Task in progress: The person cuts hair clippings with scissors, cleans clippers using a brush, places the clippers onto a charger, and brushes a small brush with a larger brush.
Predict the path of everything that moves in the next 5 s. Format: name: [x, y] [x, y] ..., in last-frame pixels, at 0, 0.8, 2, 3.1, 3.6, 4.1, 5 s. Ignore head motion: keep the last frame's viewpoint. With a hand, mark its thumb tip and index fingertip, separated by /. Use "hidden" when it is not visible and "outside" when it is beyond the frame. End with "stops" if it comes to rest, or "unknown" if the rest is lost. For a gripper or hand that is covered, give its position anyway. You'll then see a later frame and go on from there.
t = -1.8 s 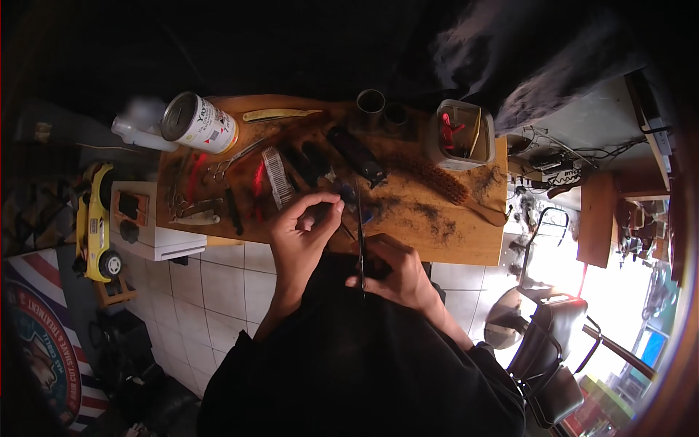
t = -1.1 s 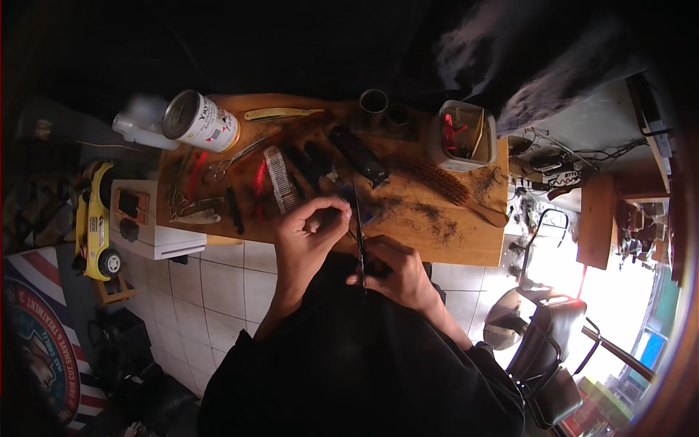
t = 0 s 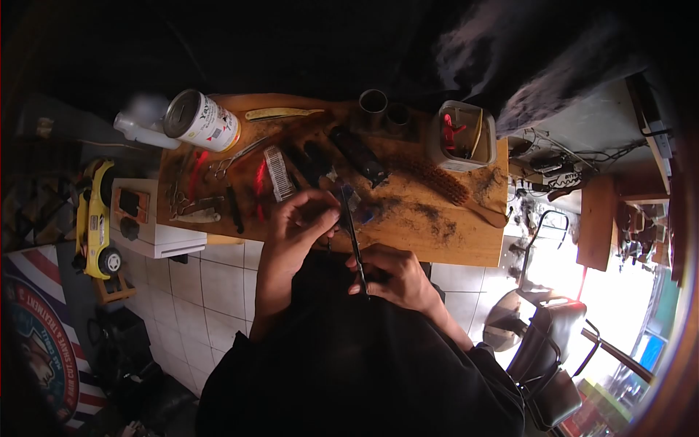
tuft of dark hair: [342, 208] [349, 213] [340, 193] [341, 194] [351, 205] [344, 197] [341, 197]
left hand: [335, 210]/[334, 201] [342, 220]/[343, 208] [329, 200]/[325, 188] [330, 198]/[327, 188] [344, 212]/[341, 203] [333, 203]/[330, 192] [331, 204]/[330, 192]

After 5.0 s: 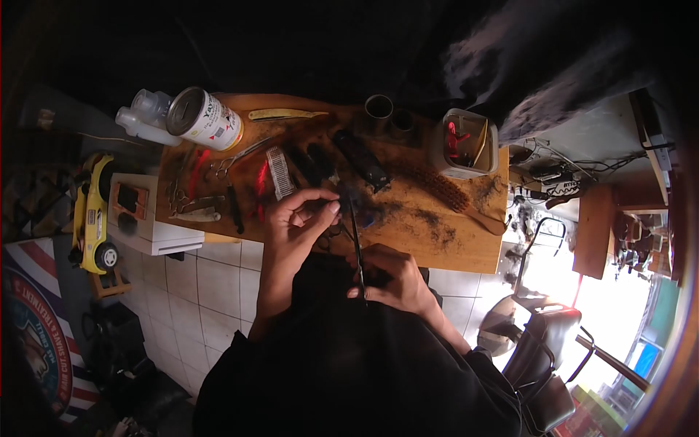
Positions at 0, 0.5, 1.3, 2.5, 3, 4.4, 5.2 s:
black barber scissors: [357, 251] [357, 253] [356, 253] [386, 260] [376, 255] [358, 252] [360, 251]
right hand: [350, 296]/[354, 258] [351, 296]/[353, 262] [351, 296]/[353, 265] [407, 313]/[367, 286] [379, 311]/[359, 275] [353, 298]/[354, 262] [357, 296]/[356, 262]

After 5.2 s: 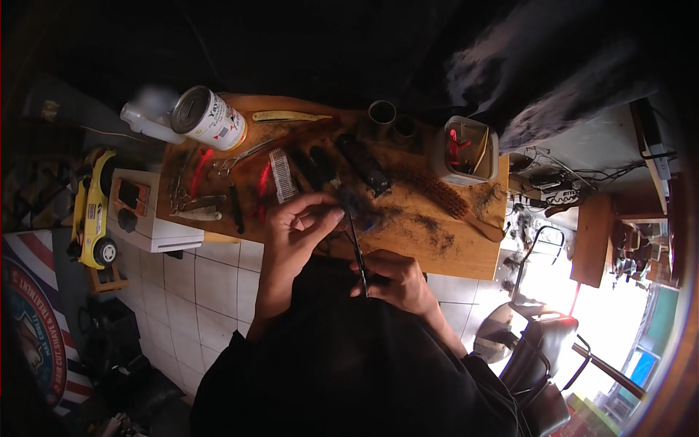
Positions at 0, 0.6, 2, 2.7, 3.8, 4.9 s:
tuft of dark hair: [347, 208] [357, 225] [350, 203] [353, 204] [351, 208] [346, 208]
left hand: [336, 213]/[337, 202] [352, 234]/[353, 226] [340, 213]/[339, 201] [346, 214]/[344, 200] [340, 220]/[341, 206] [340, 217]/[337, 203]

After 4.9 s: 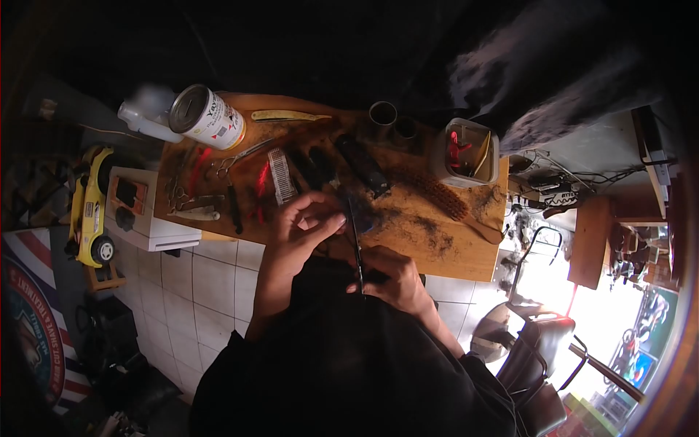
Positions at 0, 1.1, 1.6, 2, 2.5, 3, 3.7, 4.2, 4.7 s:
tuft of dark hair: [346, 210] [349, 217] [349, 205] [356, 204] [360, 208] [355, 207] [352, 205] [365, 218] [359, 212]
left hand: [340, 219]/[337, 205] [344, 224]/[342, 214] [339, 211]/[337, 202] [347, 212]/[348, 196] [347, 216]/[352, 203] [347, 219]/[345, 208] [346, 213]/[340, 199] [356, 227]/[358, 217] [348, 218]/[351, 210]

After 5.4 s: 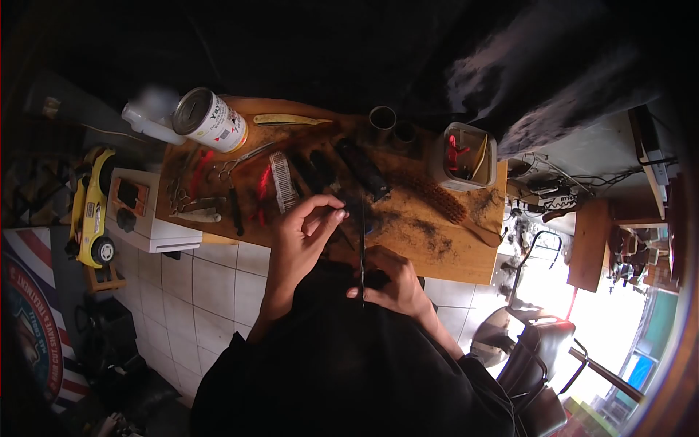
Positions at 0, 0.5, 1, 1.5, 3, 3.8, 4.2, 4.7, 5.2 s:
left hand: [340, 211]/[339, 202] [350, 224]/[352, 214] [351, 221]/[353, 213] [351, 228]/[352, 226] [350, 222]/[350, 219] [352, 225]/[351, 207] [353, 225]/[350, 213] [346, 220]/[341, 206] [351, 231]/[347, 216]

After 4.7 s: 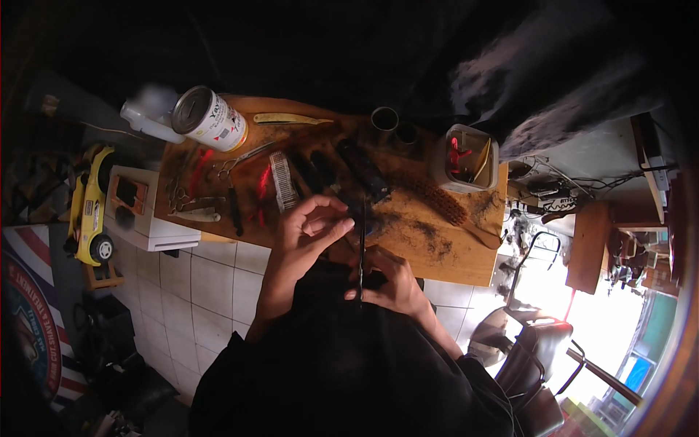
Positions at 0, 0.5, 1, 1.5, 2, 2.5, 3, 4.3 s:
left hand: [347, 222]/[342, 208] [352, 232]/[348, 218] [346, 221]/[346, 212] [343, 221]/[346, 212] [342, 216]/[346, 206] [336, 210]/[336, 198] [342, 222]/[345, 209] [351, 226]/[352, 216]

